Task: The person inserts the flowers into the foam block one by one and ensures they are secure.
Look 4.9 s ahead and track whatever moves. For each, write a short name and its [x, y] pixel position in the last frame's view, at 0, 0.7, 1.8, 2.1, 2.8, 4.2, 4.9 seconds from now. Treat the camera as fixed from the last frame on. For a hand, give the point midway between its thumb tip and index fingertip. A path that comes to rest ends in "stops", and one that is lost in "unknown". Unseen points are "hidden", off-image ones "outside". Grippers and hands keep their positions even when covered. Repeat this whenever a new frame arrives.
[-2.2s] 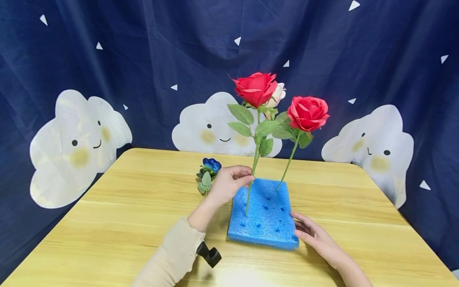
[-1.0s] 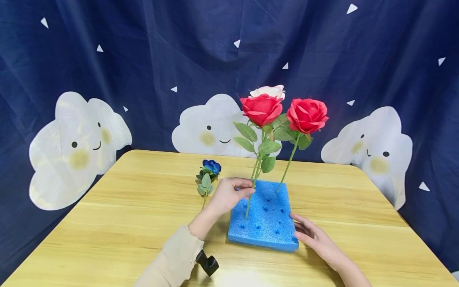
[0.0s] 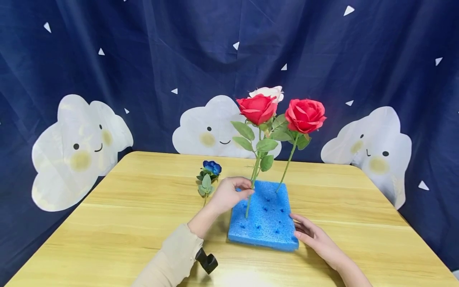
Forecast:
blue rose with leafy stem: [208, 183] [208, 183] [208, 183] [207, 183] [208, 183] [215, 184] [212, 171]
left hand: [253, 191] [255, 194] [207, 191] [204, 199] [204, 206] [204, 209] [205, 201]

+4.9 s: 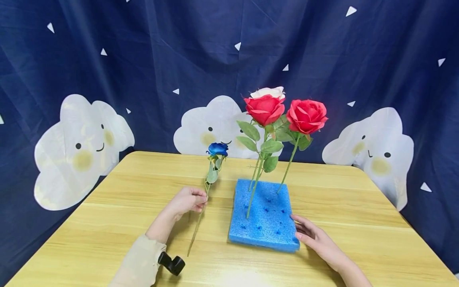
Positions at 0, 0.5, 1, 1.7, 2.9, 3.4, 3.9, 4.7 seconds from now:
blue rose with leafy stem: [213, 171] [213, 164] [213, 156] [225, 147] [292, 158] [297, 156] [301, 153] [303, 161]
left hand: [205, 201] [209, 197] [212, 192] [225, 191] [278, 198] [288, 195] [292, 191] [294, 195]

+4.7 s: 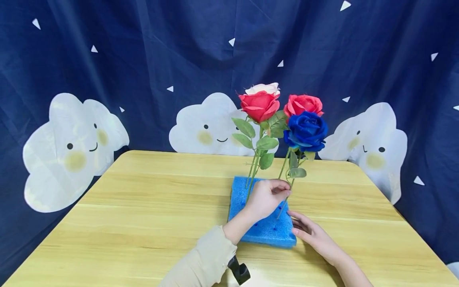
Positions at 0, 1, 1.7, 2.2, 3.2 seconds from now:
blue rose with leafy stem: [299, 158] [304, 155] [306, 163] [307, 166] [300, 168]
left hand: [290, 192] [296, 192] [296, 197] [297, 200] [293, 203]

